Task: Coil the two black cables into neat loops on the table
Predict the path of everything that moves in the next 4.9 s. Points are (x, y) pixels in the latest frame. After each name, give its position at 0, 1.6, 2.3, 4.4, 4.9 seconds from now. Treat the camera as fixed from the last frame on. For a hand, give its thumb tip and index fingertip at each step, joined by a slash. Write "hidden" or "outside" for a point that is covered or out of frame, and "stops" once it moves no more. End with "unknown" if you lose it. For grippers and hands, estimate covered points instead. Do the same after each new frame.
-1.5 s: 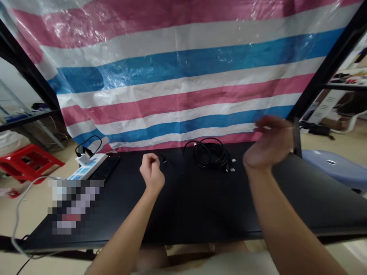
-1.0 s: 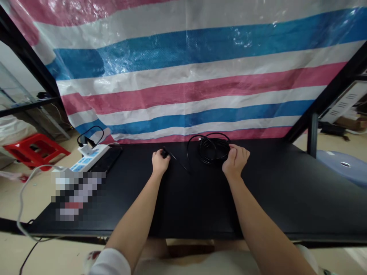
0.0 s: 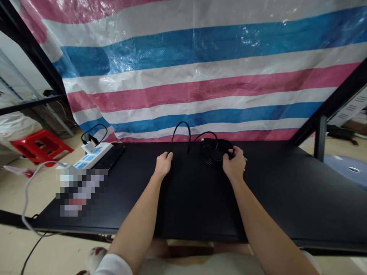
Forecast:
left hand: (171, 153)/(170, 161) (155, 143)/(156, 148) (148, 149)/(150, 152) (129, 145)/(131, 155) (144, 147)/(146, 148)
right hand: (224, 153)/(230, 147) (236, 147)/(230, 147) (238, 154)/(235, 149) (213, 146)/(244, 134) (236, 139)/(229, 147)

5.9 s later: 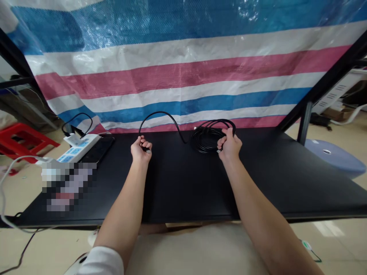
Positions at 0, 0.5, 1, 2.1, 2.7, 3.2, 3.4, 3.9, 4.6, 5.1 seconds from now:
black cable: (195, 130) (194, 126) (199, 134) (185, 150) (180, 149) (171, 152) (170, 152) (166, 148) (156, 142) (155, 141)
left hand: (140, 137)/(140, 137) (156, 134)/(158, 138) (179, 139)/(176, 145) (178, 146)/(173, 144) (170, 145)/(167, 145) (157, 141)/(158, 145) (157, 145)/(156, 145) (173, 164)/(176, 161) (166, 149)/(167, 147) (167, 151)/(163, 143)
right hand: (231, 123)/(226, 134) (200, 136)/(210, 140) (213, 129)/(217, 143) (191, 138)/(196, 144) (187, 145)/(187, 148) (173, 160)/(175, 145) (170, 167)/(174, 151) (173, 160)/(175, 147) (209, 137)/(210, 134) (224, 138)/(226, 137)

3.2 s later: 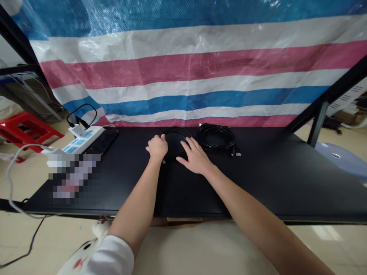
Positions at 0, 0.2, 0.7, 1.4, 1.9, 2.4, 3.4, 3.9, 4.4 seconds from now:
black cable: (175, 147) (174, 147) (171, 143) (160, 136) stops
black cable: hidden hidden hidden (214, 137) (214, 137) (217, 137) (212, 129) (187, 124) (197, 125)
left hand: (162, 135)/(162, 140) (162, 139)/(160, 139) (177, 159)/(180, 156) (171, 144)/(171, 142) (171, 146)/(168, 137) (173, 143)/(168, 135) (179, 132)/(178, 139) (134, 131)/(138, 136) (116, 137)/(120, 140)
right hand: (177, 156)/(180, 140) (174, 162)/(178, 147) (177, 155)/(180, 142) (216, 133)/(216, 130) (231, 135)/(233, 135) (231, 133)/(234, 138) (235, 126)/(225, 131) (231, 138)/(234, 140) (286, 139)/(286, 145)

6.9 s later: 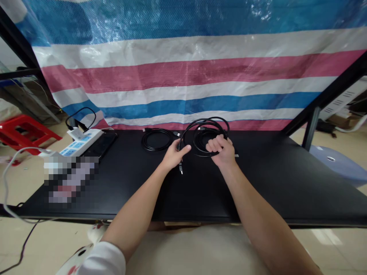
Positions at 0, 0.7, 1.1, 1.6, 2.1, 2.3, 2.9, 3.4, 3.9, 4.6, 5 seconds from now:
black cable: (205, 136) (183, 146) (173, 142) (149, 138) (153, 140) (156, 141) (161, 142) stops
black cable: (211, 141) (211, 141) (211, 141) (211, 141) (211, 141) (211, 141) (211, 141) (214, 138) (208, 136) (190, 128) (188, 132)
left hand: (192, 144)/(185, 141) (182, 145)/(171, 153) (167, 129)/(162, 142) (152, 143)/(148, 136) (165, 149)/(169, 141) (168, 146)/(169, 144) (164, 148)/(171, 143) (169, 142)/(169, 135) (181, 143)/(182, 142) (135, 125)/(141, 136) (125, 136)/(129, 139)
right hand: (213, 134)/(222, 146) (187, 145)/(194, 153) (186, 142)/(189, 144) (165, 140)/(165, 139) (188, 135)/(188, 135) (215, 137)/(214, 136) (221, 142)/(224, 142) (232, 133)/(230, 132) (210, 136)/(206, 137) (226, 143)/(225, 140) (249, 134)/(247, 136)

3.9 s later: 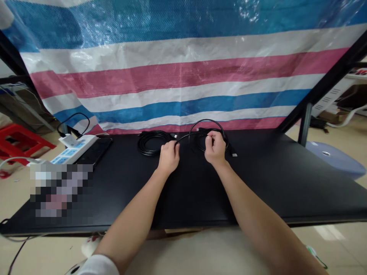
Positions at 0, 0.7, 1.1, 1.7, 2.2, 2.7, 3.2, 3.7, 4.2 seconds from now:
black cable: (205, 136) (186, 129) (185, 133) (188, 140) (183, 137) (189, 129) (202, 130) (199, 136) (187, 144)
left hand: (178, 145)/(179, 143) (130, 129)/(137, 140) (121, 140)/(124, 143) (119, 138)/(125, 139) (134, 135)/(138, 140) (143, 132)/(146, 139) (163, 136)/(162, 147) (175, 139)/(169, 140) (185, 152)/(176, 152)
right hand: (207, 136)/(203, 138) (223, 143)/(223, 140) (246, 133)/(244, 135) (271, 131)/(257, 138) (202, 139)/(209, 142) (200, 138)/(216, 136) (214, 124)/(219, 138) (206, 128)/(212, 140) (190, 138)/(198, 149)

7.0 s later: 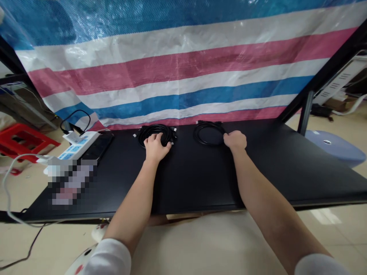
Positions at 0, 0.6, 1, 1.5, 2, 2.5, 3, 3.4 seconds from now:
black cable: (210, 134) (212, 127) (201, 132) (193, 138) (187, 156) (193, 128) (194, 129) (190, 136)
left hand: (168, 143)/(165, 134) (169, 138)/(163, 130) (180, 139)/(182, 135) (148, 125)/(154, 138) (163, 124)/(164, 139) (135, 124)/(144, 136) unknown
right hand: (221, 133)/(225, 136) (230, 122)/(226, 121) (210, 122)/(208, 126) (237, 121)/(237, 124) (196, 146)/(194, 146) (229, 128)/(231, 129) (243, 122)/(242, 126) (213, 125)/(215, 134)

